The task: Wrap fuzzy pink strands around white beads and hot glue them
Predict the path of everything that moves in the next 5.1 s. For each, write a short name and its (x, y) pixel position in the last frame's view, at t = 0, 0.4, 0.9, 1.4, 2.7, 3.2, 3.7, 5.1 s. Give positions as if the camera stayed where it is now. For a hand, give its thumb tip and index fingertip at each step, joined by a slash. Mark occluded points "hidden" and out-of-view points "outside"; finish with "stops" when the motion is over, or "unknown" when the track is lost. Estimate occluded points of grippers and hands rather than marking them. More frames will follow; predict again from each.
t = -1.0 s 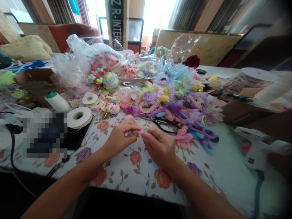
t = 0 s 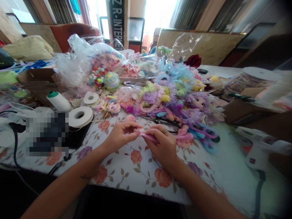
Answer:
fuzzy pink strand with white bead: (147, 136) (147, 134) (147, 135) (146, 133) (151, 139) (147, 131) (145, 129) (140, 124)
white hot glue gun: (261, 145) (261, 145) (261, 145) (261, 145) hidden hidden hidden (167, 147)
left hand: (141, 133)/(142, 129) (141, 133)/(143, 128) (140, 131)/(142, 129) (141, 132)/(141, 127) (137, 123)/(135, 119) (132, 119)/(132, 115) (132, 119)/(131, 114) (134, 125)/(138, 119)
right hand: (144, 133)/(145, 134) (143, 132)/(143, 132) (143, 132)/(143, 133) (145, 131)/(142, 129) unknown

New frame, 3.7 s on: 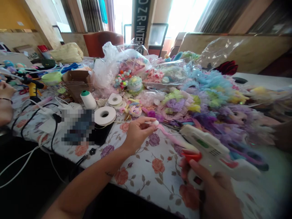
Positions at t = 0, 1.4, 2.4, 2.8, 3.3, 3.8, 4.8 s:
fuzzy pink strand with white bead: (173, 139) (168, 133) (167, 133) (167, 134) (167, 133) (164, 132) (178, 143)
white hot glue gun: hidden (198, 164) (199, 164) (200, 164) (201, 163) (203, 163) outside
left hand: (159, 127)/(157, 121) (161, 133)/(166, 127) (161, 133)/(165, 127) (162, 132)/(165, 126) (162, 133)/(163, 125) (158, 127)/(155, 119) (160, 130)/(157, 124)

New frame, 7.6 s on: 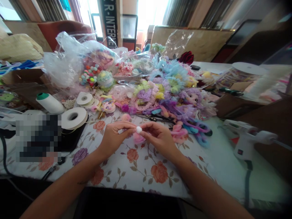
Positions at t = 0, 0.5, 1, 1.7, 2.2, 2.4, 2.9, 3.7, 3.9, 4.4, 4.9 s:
fuzzy pink strand with white bead: (139, 137) (140, 135) (141, 136) (142, 136) (141, 136) (140, 136) (139, 137) (138, 137) (137, 137) (138, 137) (137, 132)
left hand: (136, 129)/(137, 128) (136, 130)/(140, 126) (136, 131)/(140, 125) (137, 134)/(144, 127) (135, 132)/(142, 126) (132, 127)/(138, 122) (139, 133)/(138, 123) (135, 125)/(136, 125) (138, 130)/(138, 129) (137, 128)/(138, 129) (133, 125)/(133, 128)
right hand: (140, 132)/(140, 129) (141, 129)/(143, 126) (141, 130)/(143, 127) (142, 128)/(144, 126) (142, 129)/(144, 127) (142, 129)/(143, 127) (140, 131)/(141, 128) (138, 132)/(140, 129) (139, 131)/(140, 128) (139, 131)/(140, 128) (140, 130)/(139, 121)

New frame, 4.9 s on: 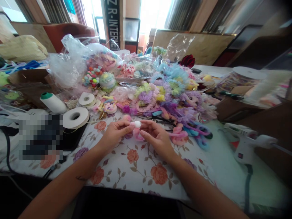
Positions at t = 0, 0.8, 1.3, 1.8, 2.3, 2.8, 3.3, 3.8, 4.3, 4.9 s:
fuzzy pink strand with white bead: (137, 133) (134, 128) (148, 138) (146, 137) (133, 130) stops
white hot glue gun: (249, 139) (249, 139) (246, 141) (243, 143) (161, 144) (158, 144) stops
left hand: (134, 126)/(134, 129) (115, 111)/(114, 109) (129, 121)/(128, 124) (130, 121)/(127, 124) (128, 118)/(125, 123) (130, 121)/(128, 127) stops
right hand: (140, 131)/(140, 122) (146, 138)/(139, 138) unknown

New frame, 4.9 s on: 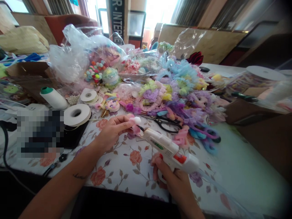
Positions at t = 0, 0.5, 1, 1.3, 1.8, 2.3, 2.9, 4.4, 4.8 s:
fuzzy pink strand with white bead: (136, 130) (134, 128) (136, 128) (137, 129) (135, 128) (137, 129) (137, 129) (135, 127) (133, 125)
left hand: (135, 122)/(131, 126) (132, 118)/(129, 122) (132, 118)/(129, 122) (135, 121)/(132, 125) (132, 118)/(128, 122) (133, 119)/(131, 123) (134, 121)/(132, 125) (132, 118)/(129, 122) (129, 116)/(125, 119)
right hand: (153, 154)/(153, 165) (152, 155)/(152, 166) (154, 154)/(150, 159) (154, 153)/(152, 164) (154, 154)/(153, 169) (152, 154)/(151, 160) (154, 152)/(152, 163) (151, 155)/(152, 168) (152, 154)/(152, 169)

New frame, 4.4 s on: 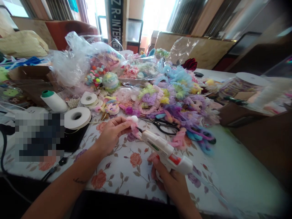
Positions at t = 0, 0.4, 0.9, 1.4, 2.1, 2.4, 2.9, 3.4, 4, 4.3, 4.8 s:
fuzzy pink strand with white bead: (135, 130) (133, 127) (136, 131) (135, 131) (133, 127) (132, 125) (149, 141) (150, 141) (144, 140) (137, 137) (143, 142)
white hot glue gun: (165, 150) (163, 150) (164, 151) (163, 151) (163, 151) (162, 151) (261, 157) (257, 149) (265, 152) stops
left hand: (133, 120)/(130, 125) (129, 119)/(126, 121) (134, 123)/(131, 126) (133, 122)/(131, 125) (128, 118)/(127, 120) (124, 116)/(123, 117) (126, 119)/(126, 117) (132, 122)/(129, 123) (133, 122)/(132, 125) (135, 125)/(133, 126) (137, 128)/(134, 132)
right hand: (151, 156)/(151, 169) (152, 155)/(152, 171) (151, 156)/(150, 167) (150, 157)/(151, 170) (152, 155)/(151, 171) (151, 156)/(146, 155) (229, 153)/(224, 157) (239, 152)/(244, 164) (146, 130)/(141, 124) (142, 143)/(137, 133) (146, 144)/(139, 135)

